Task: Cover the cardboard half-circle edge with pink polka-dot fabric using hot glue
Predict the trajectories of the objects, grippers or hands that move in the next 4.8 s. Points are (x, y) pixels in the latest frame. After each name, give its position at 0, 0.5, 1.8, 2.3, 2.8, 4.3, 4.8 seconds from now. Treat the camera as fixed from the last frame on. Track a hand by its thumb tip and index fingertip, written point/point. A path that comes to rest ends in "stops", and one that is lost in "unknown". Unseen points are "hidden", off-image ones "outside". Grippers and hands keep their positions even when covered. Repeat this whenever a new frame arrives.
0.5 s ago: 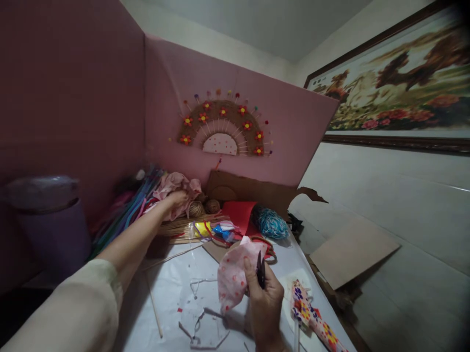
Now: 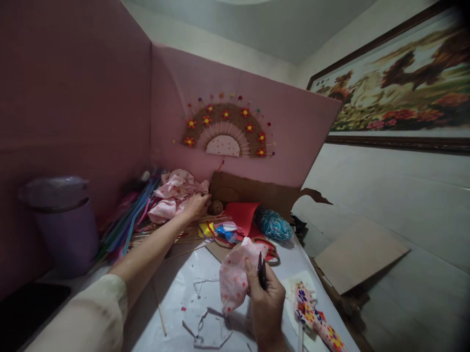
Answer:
small pink polka-dot fabric piece: (238, 272) (235, 274) (212, 304) (210, 299) (214, 290) (187, 280) (189, 286)
dark thread snips: (262, 272) (260, 280) (240, 309) (254, 302) (258, 291) (224, 310) (224, 310)
right hand: (247, 263)/(248, 278) (246, 264)/(245, 273) (221, 285)/(219, 283) (235, 273)/(226, 271) (229, 272)/(231, 273) (201, 313)/(195, 299) (204, 310)/(204, 317)

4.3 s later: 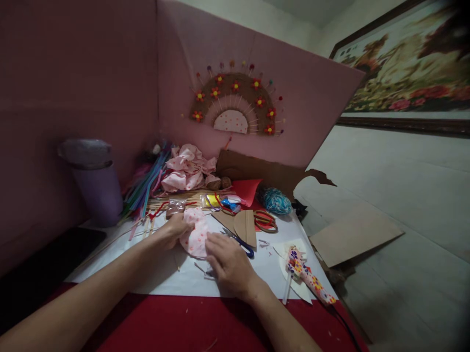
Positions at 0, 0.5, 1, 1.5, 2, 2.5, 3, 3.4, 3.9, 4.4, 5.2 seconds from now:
small pink polka-dot fabric piece: (197, 235) (198, 239) (201, 239) (208, 246) (206, 242) (206, 246) (208, 249) (210, 251) (209, 247) stops
left hand: (201, 227)/(197, 223) (198, 229)/(194, 225) (194, 228)/(197, 216) (208, 240)/(209, 242) (215, 247)/(218, 234) (211, 238)/(208, 220) (211, 234)/(216, 226) (212, 236)/(215, 224) (215, 246)/(212, 220) (216, 251)/(212, 219) (215, 251)/(212, 219)
right hand: (209, 257)/(204, 247) (211, 255)/(211, 261) (213, 254)/(217, 266) (213, 260)/(219, 272) (211, 263)/(215, 273) (210, 262)/(215, 273) (212, 263)/(218, 274) (221, 243)/(219, 250) (215, 246)/(211, 238) (227, 273)/(219, 265) (215, 251)/(212, 243)

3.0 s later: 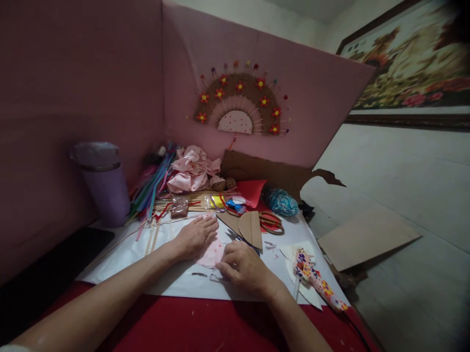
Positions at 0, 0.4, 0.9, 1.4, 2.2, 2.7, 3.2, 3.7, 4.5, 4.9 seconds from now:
left hand: (217, 235)/(221, 227) (217, 237)/(220, 225) (220, 246)/(217, 220) (221, 252)/(217, 220) (220, 252)/(217, 220) (220, 244)/(221, 246) (216, 227)/(219, 228) unknown
right hand: (218, 264)/(224, 276) (226, 244)/(225, 251) (221, 247)/(216, 239) (233, 275)/(224, 267) (220, 252)/(217, 244) (222, 258)/(219, 250) (225, 259)/(219, 247) (224, 257)/(219, 246) (222, 242)/(220, 240) (219, 245)/(218, 242)

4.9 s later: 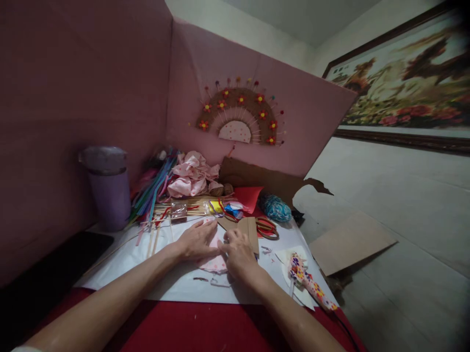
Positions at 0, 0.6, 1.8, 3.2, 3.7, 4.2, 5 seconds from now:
small pink polka-dot fabric piece: (214, 254) (213, 254) (216, 253) (215, 255) (212, 246) (210, 218) (202, 218)
dark thread snips: (243, 245) (243, 245) (236, 243) (224, 225) (221, 225) (232, 199) (235, 252)
left hand: (221, 251)/(220, 225) (221, 257)/(219, 225) (220, 258)/(223, 233) (217, 247)/(219, 243) (210, 226)/(216, 225) (198, 203)/(212, 201) (196, 207)/(203, 198)
right hand: (219, 250)/(218, 247) (231, 280)/(224, 274) (242, 251)/(238, 251) (217, 239)/(222, 244) (218, 237)/(219, 236) (219, 212)/(216, 206) (233, 229)/(227, 242)

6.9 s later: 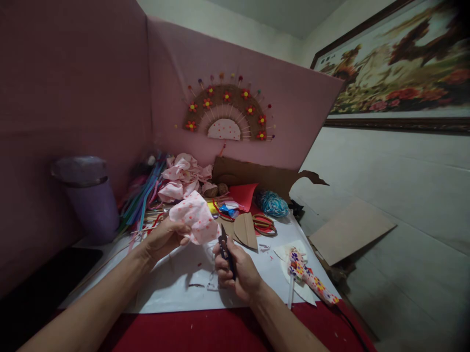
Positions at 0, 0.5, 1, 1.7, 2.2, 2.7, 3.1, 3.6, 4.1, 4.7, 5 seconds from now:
right hand: (228, 231)/(216, 251) (231, 231)/(217, 250) (230, 232)/(219, 250) (228, 235)/(221, 252) (227, 234)/(219, 252) (223, 236)/(215, 256) (223, 236)/(215, 257) (223, 238)/(217, 256) (222, 237)/(213, 258) stops

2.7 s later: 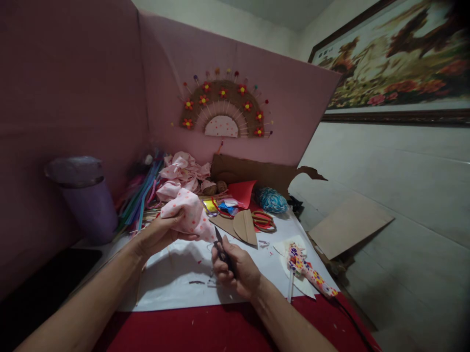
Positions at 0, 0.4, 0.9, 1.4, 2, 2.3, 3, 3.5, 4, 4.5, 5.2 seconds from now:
small pink polka-dot fabric piece: (189, 213) (189, 215) (191, 216) (191, 217) (191, 219) (191, 218) (192, 221) (194, 222) stops
left hand: (189, 215)/(193, 208) (189, 217)/(194, 209) (191, 217)/(195, 209) (192, 221)/(197, 213) (191, 222)/(198, 213) (191, 221)/(197, 213) (192, 226)/(200, 217) (193, 225)/(201, 214) (193, 226)/(201, 217) (195, 228)/(201, 219) (195, 225)/(203, 215)

